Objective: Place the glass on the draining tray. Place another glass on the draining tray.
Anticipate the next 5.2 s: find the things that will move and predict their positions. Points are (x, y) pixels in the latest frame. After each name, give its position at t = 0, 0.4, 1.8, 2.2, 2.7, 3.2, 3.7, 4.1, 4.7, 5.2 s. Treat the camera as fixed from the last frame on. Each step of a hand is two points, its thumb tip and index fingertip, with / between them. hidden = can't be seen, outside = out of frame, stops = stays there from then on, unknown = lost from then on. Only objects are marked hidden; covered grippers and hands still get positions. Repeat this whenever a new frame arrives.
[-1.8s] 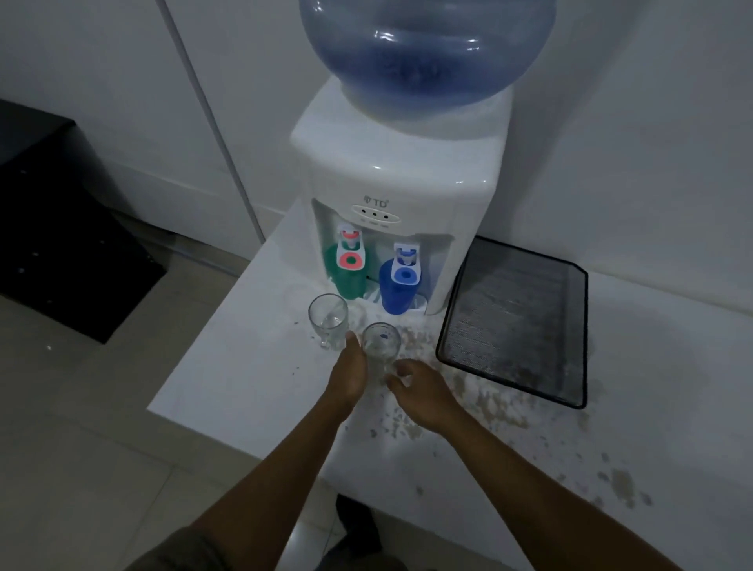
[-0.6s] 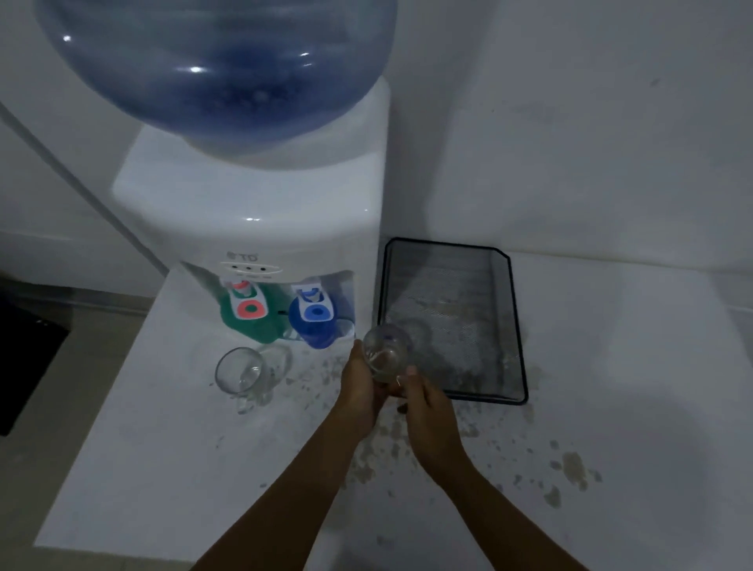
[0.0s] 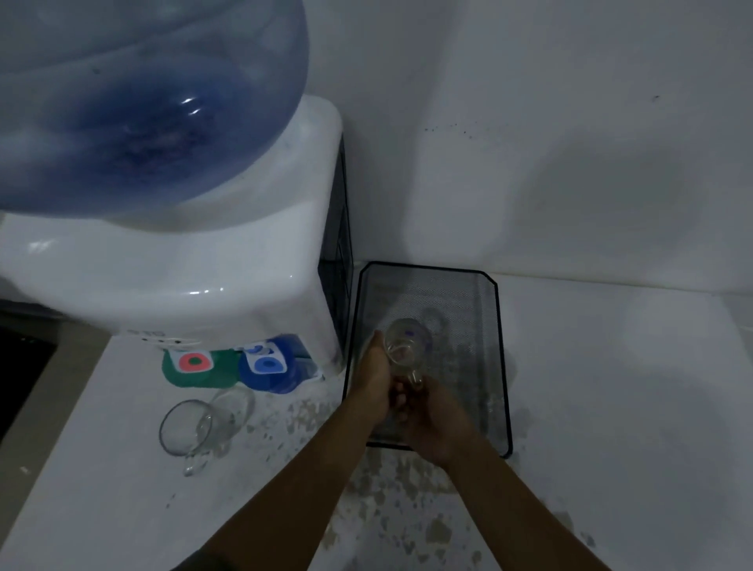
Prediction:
clear glass mug: (407, 346) (404, 333) (422, 295) stops
clear glass mug: (192, 431) (192, 431) (192, 431) (192, 431) (192, 431) (187, 430) (243, 436) (353, 397) (445, 353) (478, 337)
left hand: (386, 334)/(413, 352) (383, 327)/(410, 351) (397, 342)/(399, 335) (362, 378)/(377, 377) (247, 477)/(262, 477) (167, 454)/(204, 451) (224, 437)/(255, 438) (336, 393)/(366, 404) (429, 341)/(460, 361) (441, 340)/(450, 346)
right hand: (405, 375)/(396, 381) (406, 355)/(401, 361) (425, 313)/(431, 320) (405, 371)/(403, 365) (276, 445)/(267, 451) (176, 462)/(171, 469) (228, 485)/(221, 477) (349, 442)/(332, 442) (453, 386)/(439, 394) (493, 360)/(477, 361)

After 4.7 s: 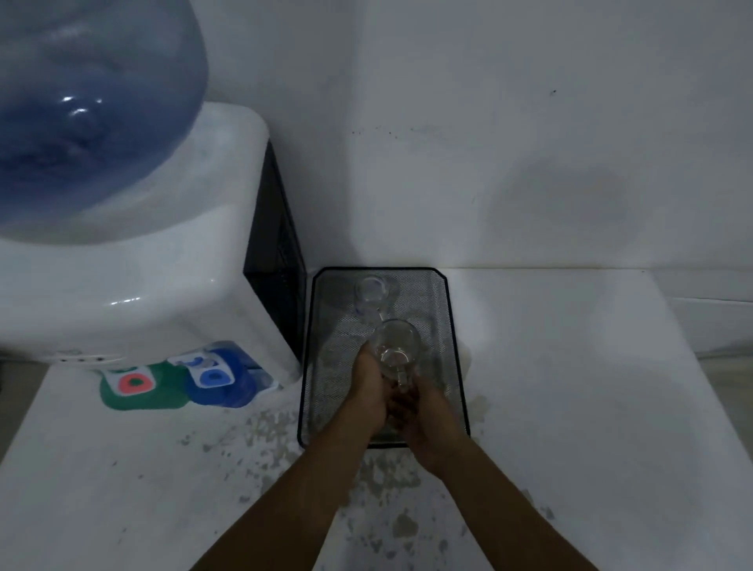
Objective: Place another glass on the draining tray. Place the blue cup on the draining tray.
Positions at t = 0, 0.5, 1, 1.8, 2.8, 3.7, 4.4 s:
clear glass mug: (397, 348) (429, 330) (430, 293) (423, 291) stops
blue plastic cup: (224, 380) (224, 380) (224, 380) (224, 380) (227, 378) (266, 440) (361, 398)
left hand: (381, 338)/(411, 355) (395, 337)/(405, 342) (403, 375)/(380, 343) (401, 377)/(383, 343) (208, 416)/(227, 412) (243, 439)/(266, 443) (331, 395)/(347, 397)
right hand: (406, 379)/(393, 389) (445, 350)/(430, 353) (440, 307)/(433, 315) (430, 310)/(435, 311) (205, 411)/(239, 374) (279, 447)/(269, 438) (365, 398)/(340, 397)

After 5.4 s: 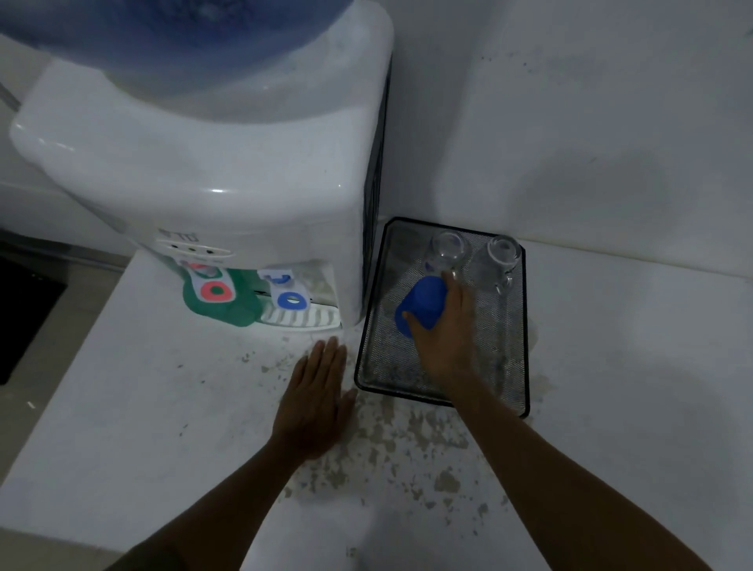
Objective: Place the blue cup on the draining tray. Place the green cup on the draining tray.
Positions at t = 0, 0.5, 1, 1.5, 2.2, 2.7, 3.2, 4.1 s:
green plastic cup: (222, 297) (222, 297) (222, 297) (212, 296) (265, 365) (429, 362) (503, 337) (500, 329)
left hand: (351, 389)/(338, 348) (347, 391)/(340, 352) (254, 397)/(243, 360) (230, 372)/(221, 344) (243, 378)/(266, 356) (393, 366)/(419, 366) (464, 335)/(493, 340) (478, 360)/(480, 364)
right hand: (405, 313)/(442, 275) (399, 323)/(456, 288) (264, 356)/(269, 341) (185, 317)/(239, 276) (234, 383)/(281, 348) (395, 376)/(445, 350) (481, 351)/(520, 322) (496, 337)/(521, 305)

